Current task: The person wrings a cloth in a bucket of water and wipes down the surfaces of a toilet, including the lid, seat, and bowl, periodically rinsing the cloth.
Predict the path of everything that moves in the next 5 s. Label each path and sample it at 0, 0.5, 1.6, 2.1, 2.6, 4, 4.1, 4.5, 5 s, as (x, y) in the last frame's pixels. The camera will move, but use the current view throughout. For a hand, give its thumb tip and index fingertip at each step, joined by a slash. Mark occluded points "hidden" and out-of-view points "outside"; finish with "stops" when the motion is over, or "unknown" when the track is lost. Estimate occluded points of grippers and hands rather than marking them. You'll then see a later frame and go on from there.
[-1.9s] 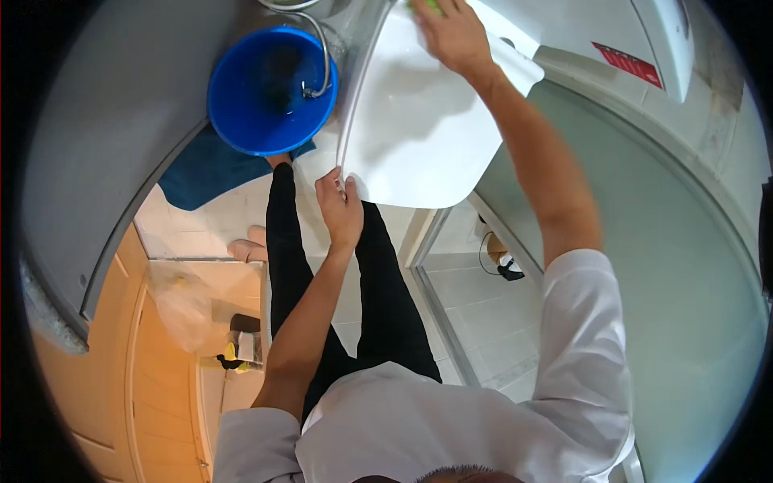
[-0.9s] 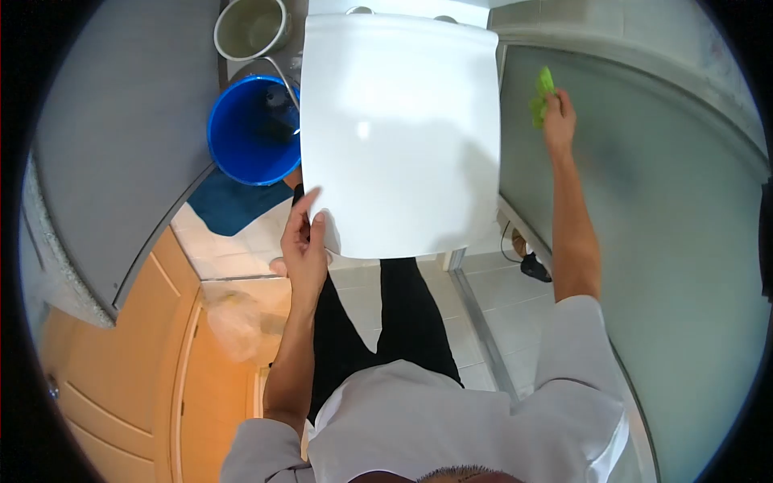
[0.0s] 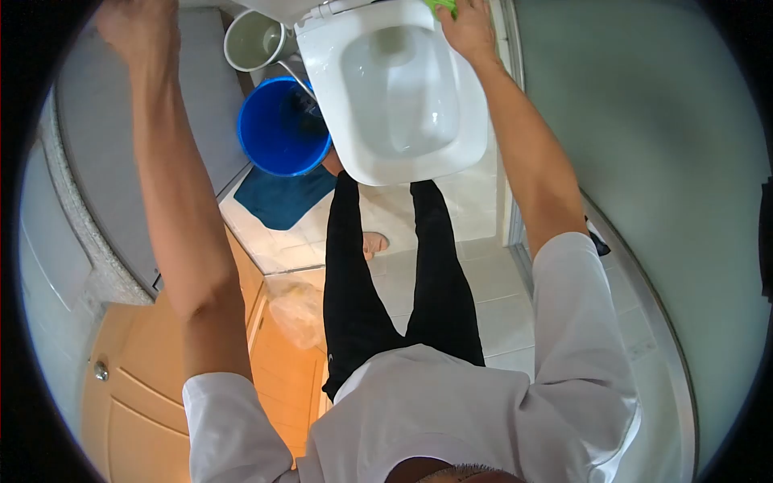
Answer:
green cloth: (442, 6) (449, 8) (299, 36) (429, 9) (433, 16) (463, 161) (466, 144) (436, 150) (376, 173)
right hand: (449, 6)/outside (412, 8)/outside (303, 52)/(306, 38) (417, 33)/(428, 14) outside (464, 139)/(486, 136) (469, 128)/(491, 126) (425, 162)/(428, 146) (376, 167)/(378, 150)

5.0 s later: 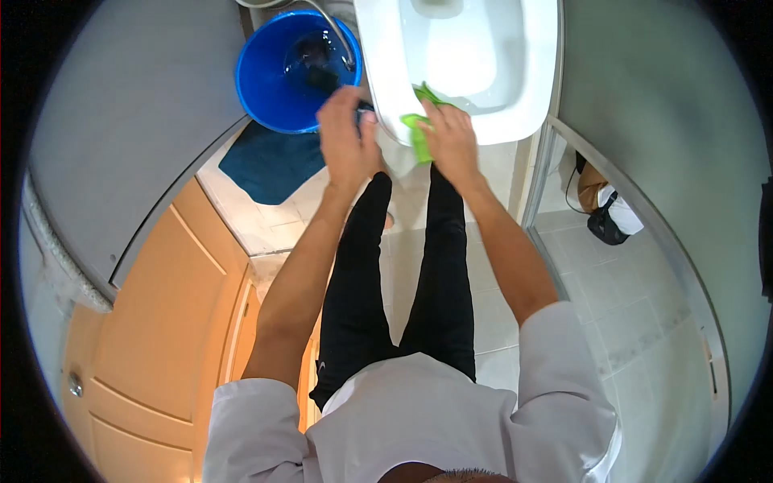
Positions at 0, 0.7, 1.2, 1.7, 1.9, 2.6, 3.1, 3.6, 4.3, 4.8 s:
green cloth: (420, 123) (572, 179) outside outside outside hidden hidden hidden hidden hidden
white toilet seat: (459, 48) (577, 19) outside outside hidden hidden hidden hidden hidden hidden
left hand: (370, 110)/(354, 87) (498, 85)/(582, 19) unknown
right hand: (421, 117)/(427, 96) (598, 182)/(590, 166) outside outside outside unknown

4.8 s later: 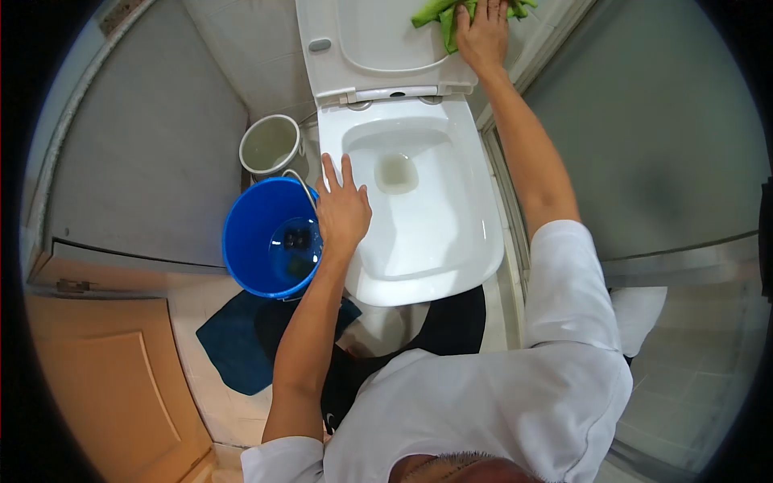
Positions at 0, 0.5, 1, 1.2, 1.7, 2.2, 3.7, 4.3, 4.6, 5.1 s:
green cloth: (461, 12) (466, 8) outside (456, 48) (448, 80) (352, 77) outside outside outside (312, 17)
right hand: (464, 17)/outside (458, 23)/(481, 0) (452, 8)/outside (450, 46)/(473, 27) (452, 91)/(455, 70) (371, 89)/(356, 73) outside outside outside (315, 22)/outside

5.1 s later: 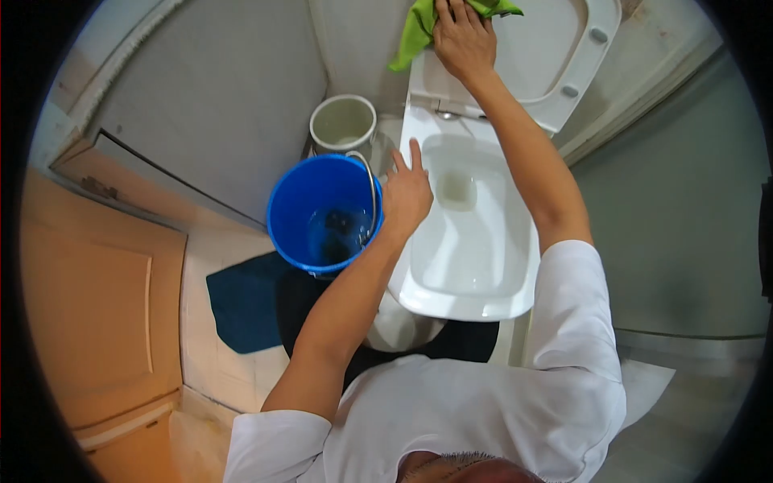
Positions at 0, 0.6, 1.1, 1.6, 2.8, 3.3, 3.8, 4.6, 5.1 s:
green cloth: (437, 17) (424, 47) (420, 77) (499, 119) (532, 139) (559, 137) (549, 138) (514, 121) (546, 108)
left hand: (425, 172)/(411, 139) (418, 174)/(407, 138) (423, 174)/(410, 140) (423, 173)/(410, 139) (426, 172)/(413, 138) (427, 182)/(421, 150) (432, 169)/(425, 147) (426, 172)/(416, 138) (426, 172)/(415, 139)
right hand: (438, 23)/outside (421, 49)/(421, 25) (416, 89)/(422, 66) (494, 118)/(493, 99) (558, 130)/(562, 126) (564, 127)/(570, 122) (548, 138)/(555, 130) (523, 115)/(526, 108) (530, 108)/(555, 96)

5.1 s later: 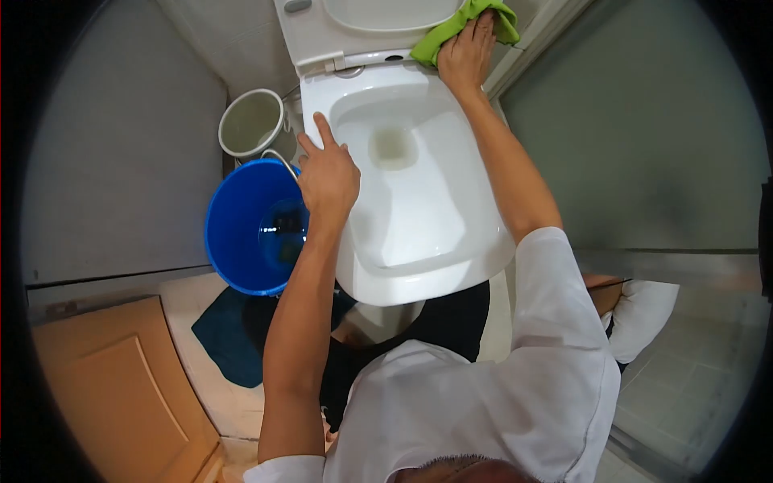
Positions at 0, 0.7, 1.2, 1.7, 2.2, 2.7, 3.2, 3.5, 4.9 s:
green cloth: (464, 27) outside (375, 96) (288, 223) (327, 228) (303, 221) (301, 212) (305, 220) (284, 221)
left hand: (342, 147)/(316, 114) (344, 142)/(318, 111) (364, 136)/(346, 110) (285, 236)/(264, 199) (331, 207)/(329, 197) (300, 218)/(297, 190) (304, 200)/(299, 190) (303, 204)/(306, 194) (287, 219)/(281, 211)
right hand: (444, 31)/(471, 10) outside (363, 48)/(373, 40) (275, 204)/(272, 185) (305, 190)/(316, 176) (305, 191)/(319, 178) (303, 188)/(317, 178) (303, 187)/(317, 176) (299, 190)/(310, 176)

